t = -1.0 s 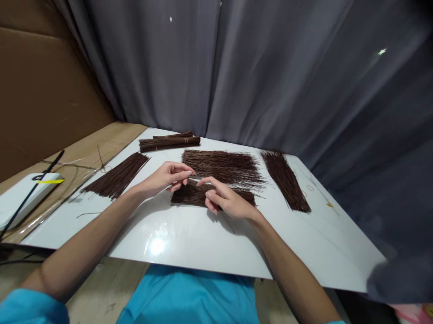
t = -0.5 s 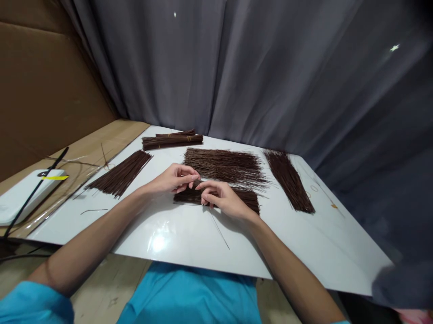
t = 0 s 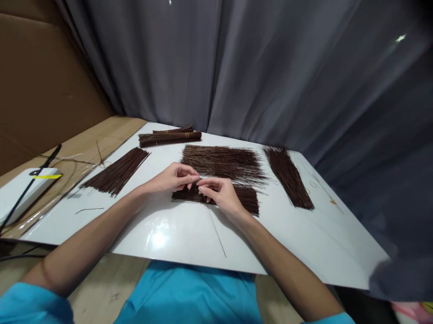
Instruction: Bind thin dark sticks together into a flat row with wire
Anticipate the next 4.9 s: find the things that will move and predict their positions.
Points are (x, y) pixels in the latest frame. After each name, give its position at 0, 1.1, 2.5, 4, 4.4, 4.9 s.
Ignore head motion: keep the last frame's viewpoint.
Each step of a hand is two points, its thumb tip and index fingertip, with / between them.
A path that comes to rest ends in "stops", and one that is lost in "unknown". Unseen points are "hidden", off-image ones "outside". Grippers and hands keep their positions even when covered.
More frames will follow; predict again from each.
thin dark stick: (212, 219) (214, 216) (205, 189) (208, 191) (205, 186) (206, 182)
left hand: (200, 177)/(199, 183) (202, 180)/(199, 183) (204, 195)/(199, 201) (207, 195)/(203, 202) (202, 186)/(201, 193) (207, 180)/(204, 187)
right hand: (199, 188)/(198, 185) (199, 188)/(199, 185) (208, 184)/(206, 190) (216, 190)/(217, 196) (207, 188)/(205, 198) (210, 185)/(207, 192)

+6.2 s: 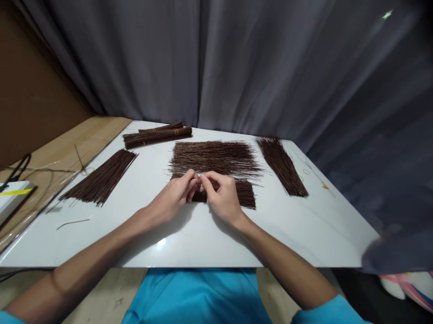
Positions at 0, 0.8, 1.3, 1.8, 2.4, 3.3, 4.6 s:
left hand: (196, 182)/(193, 190) (197, 179)/(190, 193) (192, 186)/(190, 194) (195, 182)/(190, 192) (194, 182)/(190, 192) (198, 183)/(196, 190) (131, 146)/(129, 146)
right hand: (200, 177)/(199, 185) (202, 182)/(202, 185) (201, 183)/(207, 186) (201, 183)/(210, 182) (205, 183)/(207, 173) (208, 181)/(208, 178) (228, 146)/(228, 150)

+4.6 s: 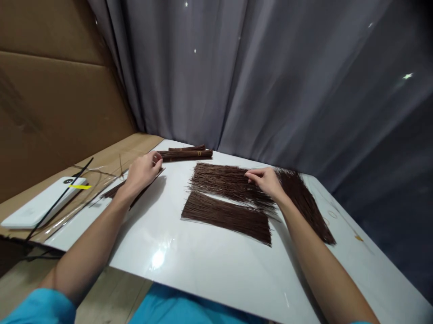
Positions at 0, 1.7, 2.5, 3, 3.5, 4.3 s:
thin dark stick: hidden (153, 169) (186, 159) (192, 160) (191, 162) (191, 165)
left hand: (164, 161)/(162, 161) (157, 169)/(151, 170) (194, 152)/(193, 152) (193, 160)/(193, 165) (193, 160)/(192, 166) (193, 164)/(192, 170)
right hand: (247, 173)/(246, 176) (233, 209)/(232, 214) (229, 212)/(230, 213) (225, 211)/(226, 213) (224, 211)/(224, 214) (224, 208)/(221, 207)

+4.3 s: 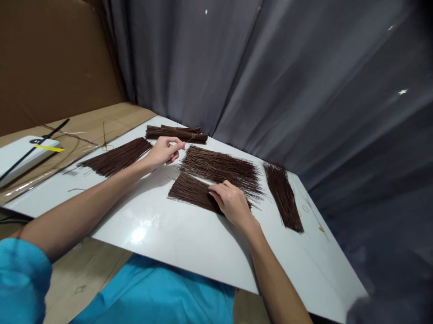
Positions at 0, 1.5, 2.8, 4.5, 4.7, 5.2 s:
thin dark stick: (185, 144) (207, 181) (208, 182) (208, 194) (213, 199) (208, 181)
left hand: (186, 143)/(184, 150) (208, 178)/(207, 181) (209, 180)/(206, 183) unknown

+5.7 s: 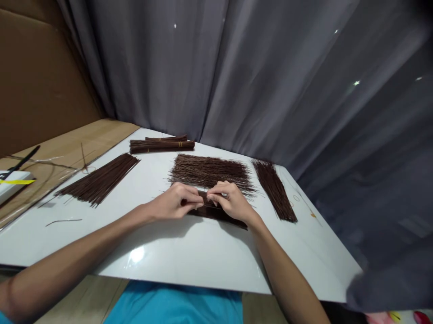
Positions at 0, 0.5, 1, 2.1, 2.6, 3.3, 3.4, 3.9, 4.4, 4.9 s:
left hand: (202, 203)/(200, 213) (197, 196)/(198, 204) (206, 195)/(205, 200) (202, 192)/(200, 198) (199, 194)/(200, 199) (201, 193)/(196, 203) (200, 193)/(196, 202) (205, 193)/(201, 203) (205, 195)/(200, 205) (205, 196)/(198, 206)
right hand: (208, 194)/(208, 201) (207, 196)/(207, 201) (210, 197)/(207, 200) (208, 195)/(211, 196) (209, 195)/(213, 195) (209, 196)/(212, 195) (208, 196)/(212, 195) (209, 196)/(213, 195) (207, 198)/(201, 195) (205, 201)/(201, 198)

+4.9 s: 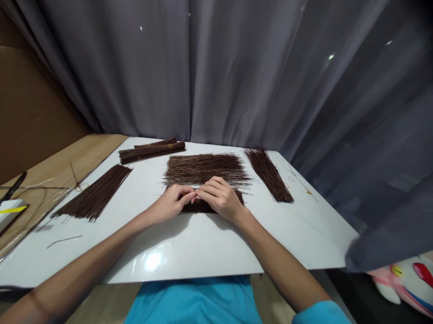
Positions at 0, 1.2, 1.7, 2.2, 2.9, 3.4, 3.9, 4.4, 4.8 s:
thin dark stick: hidden hidden hidden hidden hidden (116, 171) (142, 166) (168, 181) (169, 181)
right hand: (198, 197)/(194, 195) (197, 199)/(198, 196) (214, 175)/(213, 176) (205, 169)/(204, 169) (207, 189)/(208, 192) (206, 187)/(205, 192) (207, 191)/(209, 195) stops

